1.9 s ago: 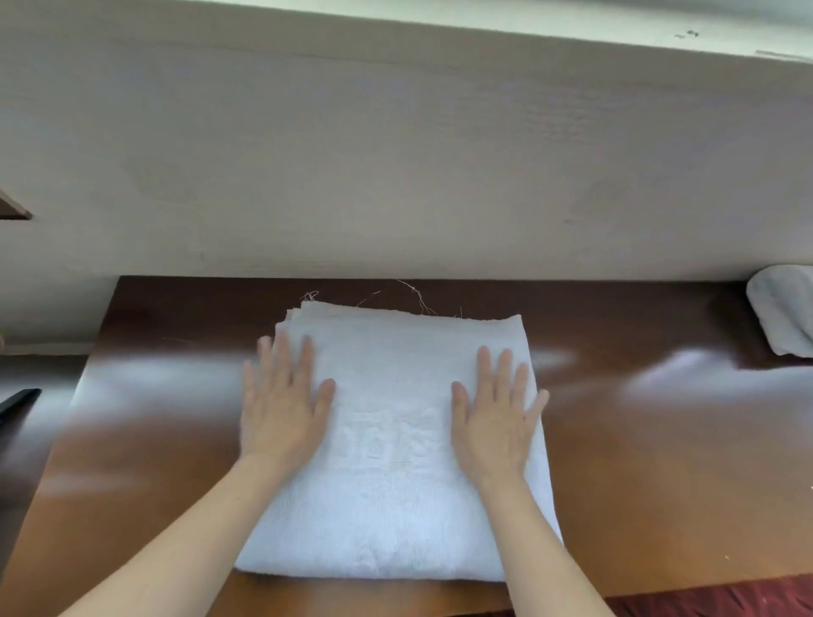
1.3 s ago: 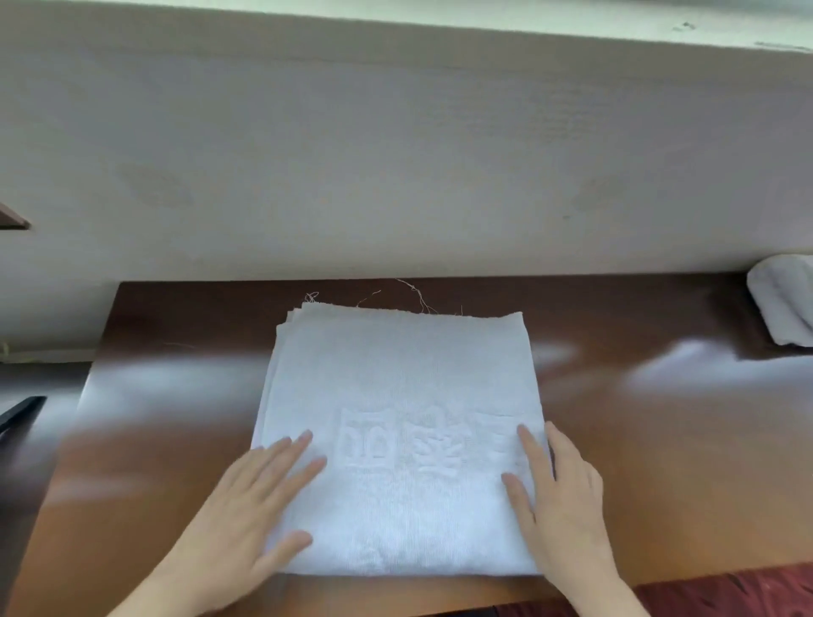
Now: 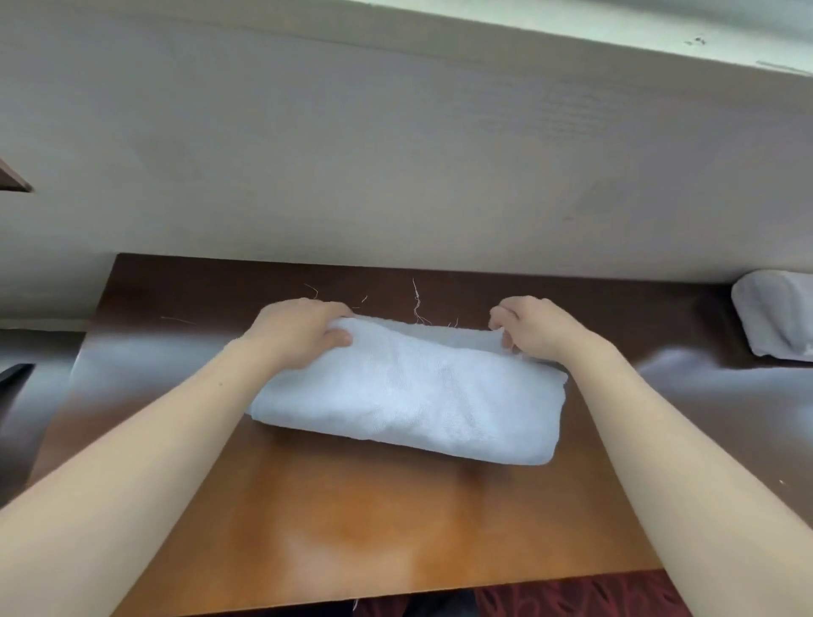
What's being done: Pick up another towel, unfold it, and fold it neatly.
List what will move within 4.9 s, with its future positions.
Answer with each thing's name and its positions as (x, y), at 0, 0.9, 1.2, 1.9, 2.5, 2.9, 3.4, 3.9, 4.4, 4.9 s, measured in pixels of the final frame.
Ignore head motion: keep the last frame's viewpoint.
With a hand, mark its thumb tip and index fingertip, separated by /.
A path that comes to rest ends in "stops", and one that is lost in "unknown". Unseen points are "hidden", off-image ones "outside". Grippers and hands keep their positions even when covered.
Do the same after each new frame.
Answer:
white towel with embossed characters: (413, 392) (395, 371) (394, 365) (400, 369) (443, 435) (517, 455) (545, 451) (530, 448) (646, 502) outside
left hand: (352, 328)/(353, 314) (421, 370)/(417, 333) (425, 356)/(421, 313) (356, 322)/(343, 304) (396, 389)/(379, 383) (571, 553)/(542, 547) (543, 389)/(532, 372) (525, 361)/(492, 314) (654, 454)/(594, 443) outside
right hand: (496, 317)/(493, 333) (483, 322)/(480, 314) (421, 330)/(414, 314) (465, 317)/(495, 312) (527, 352)/(551, 344) (453, 401)/(426, 360) (646, 505)/(658, 465) (653, 504)/(641, 509) outside outside

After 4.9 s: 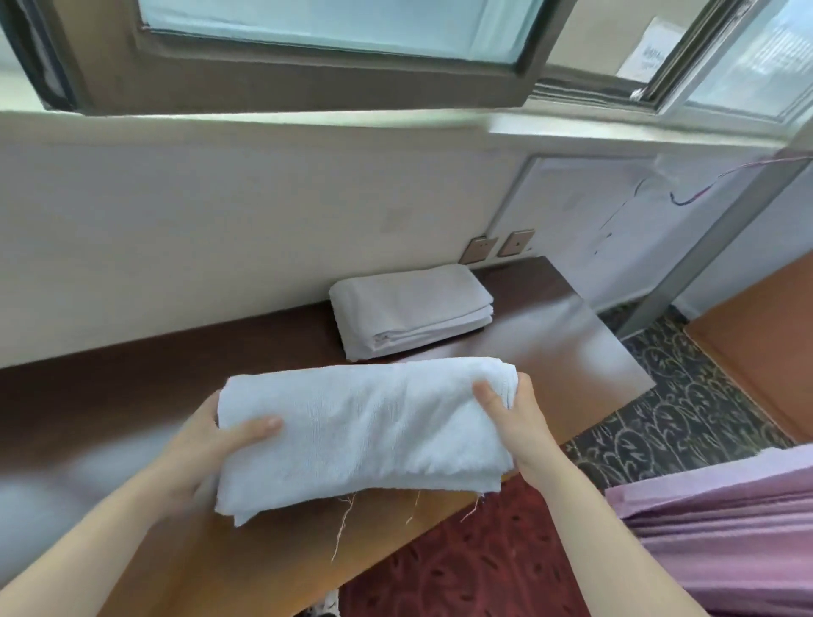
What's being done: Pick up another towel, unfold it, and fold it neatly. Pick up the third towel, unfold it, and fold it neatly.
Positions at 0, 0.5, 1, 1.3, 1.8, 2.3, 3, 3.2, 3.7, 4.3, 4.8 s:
white towel with embossed characters: (368, 433) (439, 297) (421, 292) (430, 284) (406, 295) stops
left hand: (288, 422)/(276, 394) (381, 249)/(359, 257) (380, 256)/(340, 272) (422, 263)/(405, 252) (398, 287)/(368, 267) (391, 277)/(355, 264) unknown
right hand: (475, 380)/(492, 374) (514, 250)/(522, 254) (472, 251)/(476, 252) (443, 259)/(435, 244) (459, 268)/(451, 248) (474, 258)/(468, 238) outside unknown

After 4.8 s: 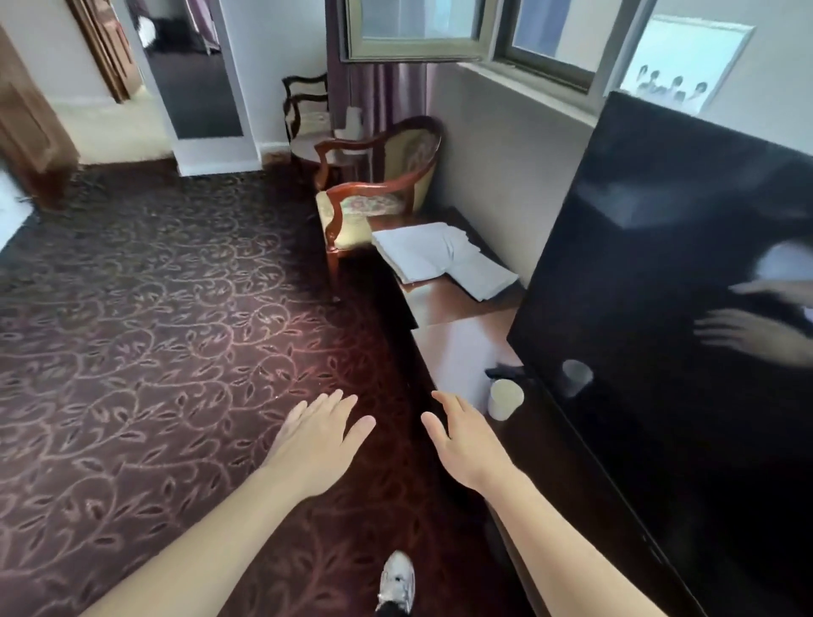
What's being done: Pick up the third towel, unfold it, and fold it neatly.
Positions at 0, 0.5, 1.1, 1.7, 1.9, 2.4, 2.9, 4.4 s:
white towel with frayed edges: (415, 251) (415, 251) (415, 251) (429, 234) (434, 227) (448, 210) (386, 283) hidden
left hand: (370, 418)/(353, 390) (345, 260)/(339, 264) (372, 220)/(372, 222) unknown
right hand: (428, 413)/(435, 390) (387, 261)/(397, 266) (408, 238)/(417, 245) unknown

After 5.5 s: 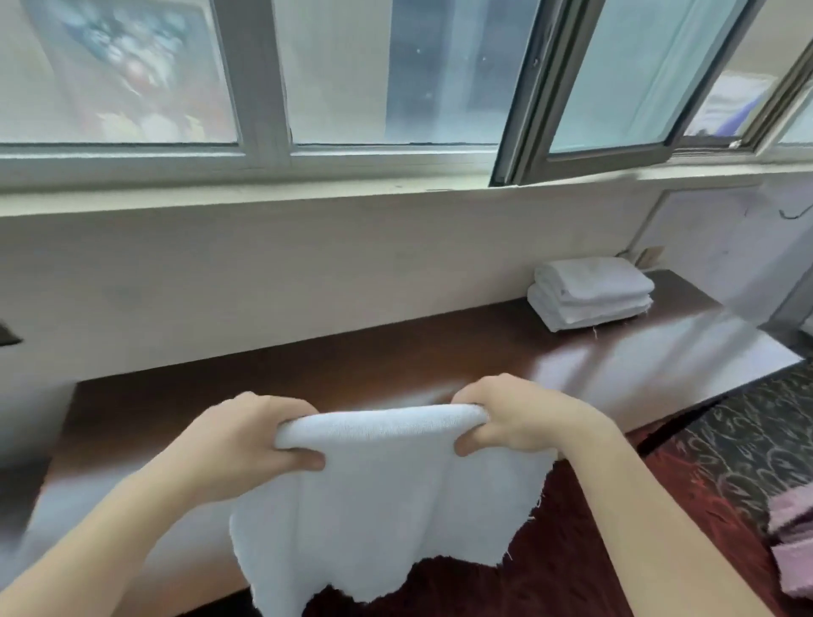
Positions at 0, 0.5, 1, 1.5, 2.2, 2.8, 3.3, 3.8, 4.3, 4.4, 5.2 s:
white towel with frayed edges: (387, 490) (351, 416) (359, 416) (362, 416) (356, 429) (370, 409) (369, 411) (369, 411) (371, 411) (371, 413) (370, 382)
left hand: (325, 465)/(317, 444) (325, 399)/(321, 391) (298, 414)/(272, 414) (291, 437)/(286, 441) (294, 439)/(281, 439) (370, 376)/(369, 356) (342, 396)/(329, 373) (323, 475)/(312, 440) (299, 519)/(330, 463) (301, 514)/(329, 465) (300, 377)/(303, 382)
right hand: (458, 454)/(471, 440) (384, 387)/(386, 372) (379, 398)/(381, 374) (441, 408)/(425, 385) (370, 361)/(369, 349) (404, 387)/(412, 380) (384, 372)/(386, 350) (425, 436)/(422, 411) (470, 452)/(437, 425) (472, 463)/(436, 433) (432, 350)/(424, 356)

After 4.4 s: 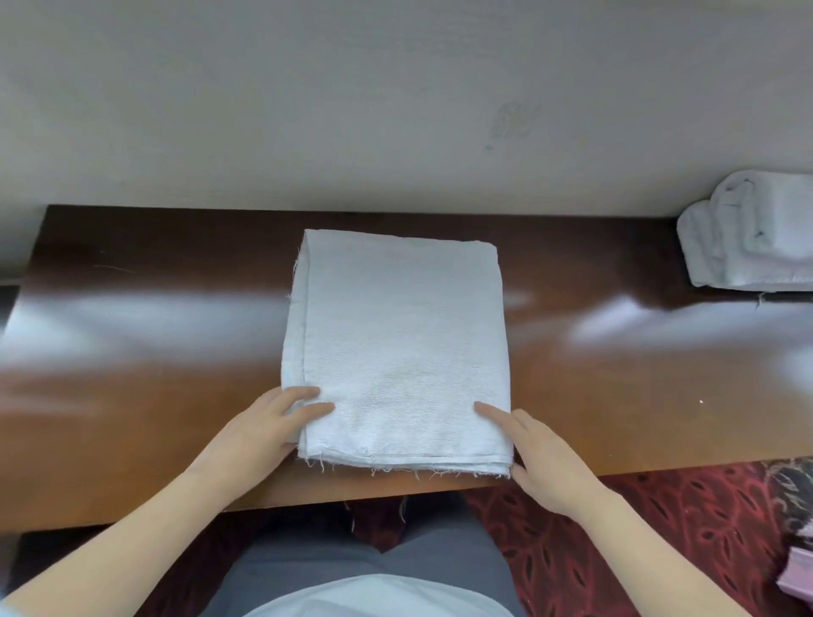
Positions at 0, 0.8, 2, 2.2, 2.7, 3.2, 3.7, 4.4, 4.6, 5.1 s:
white towel with frayed edges: (398, 350) (403, 318) (400, 302) (401, 297) (396, 301) (405, 310) (450, 283) (448, 315) (451, 317) (504, 364)
left hand: (285, 453)/(327, 408) (299, 295)/(305, 299) (310, 256)/(298, 260) (370, 258)/(360, 224) (410, 265)/(404, 234) (423, 267)/(387, 252) (439, 299)/(443, 273) (438, 286)/(428, 252) (408, 272)/(378, 239) (469, 315)/(440, 311)
right hand: (513, 457)/(476, 405) (510, 297)/(493, 298) (500, 254)/(502, 269) (504, 257)/(510, 250) (436, 270)/(442, 241) (467, 262)/(477, 261) (547, 318)/(555, 306) (483, 293)/(489, 259) (529, 291)/(549, 270) (605, 318)/(609, 304)

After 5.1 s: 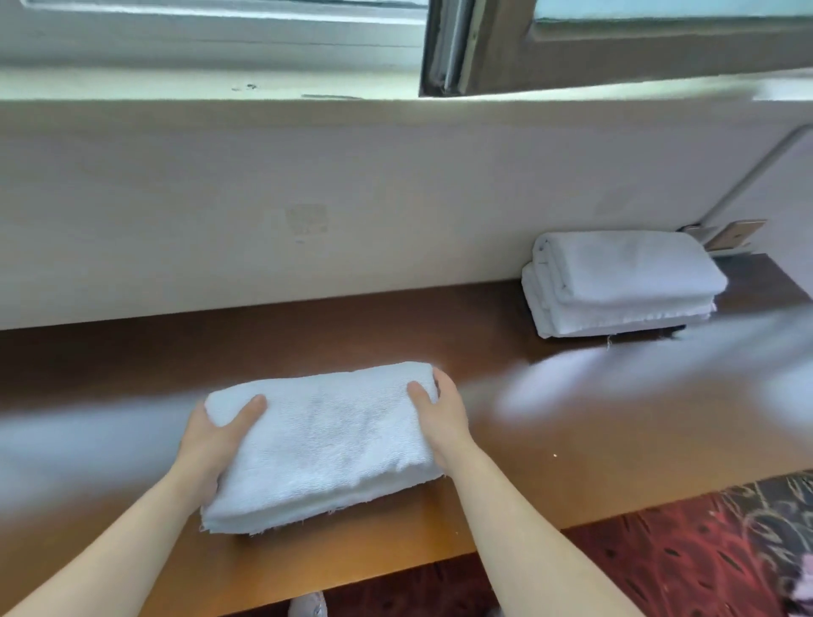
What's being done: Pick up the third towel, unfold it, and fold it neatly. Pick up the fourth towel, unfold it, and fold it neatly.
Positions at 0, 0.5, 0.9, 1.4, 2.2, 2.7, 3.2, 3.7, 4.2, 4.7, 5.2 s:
white towel with frayed edges: (328, 443) (618, 377) (675, 278) (638, 261) (633, 264) (635, 265) (635, 265) (635, 265) hidden hidden hidden
left hand: (266, 397)/(247, 398) (591, 324)/(521, 302) (660, 219)/(592, 214) (626, 212)/(585, 196) (641, 244)/(609, 220) (650, 238)/(614, 220) (628, 261)/(600, 233) (563, 380)/(484, 358) outside unknown
right hand: (410, 382)/(428, 367) (732, 318)/(715, 307) (780, 233)/(756, 233) (726, 234)/(718, 215) (672, 228)/(659, 220) (695, 236)/(682, 215) (703, 239)/(692, 213) (761, 257)/(701, 250) outside unknown

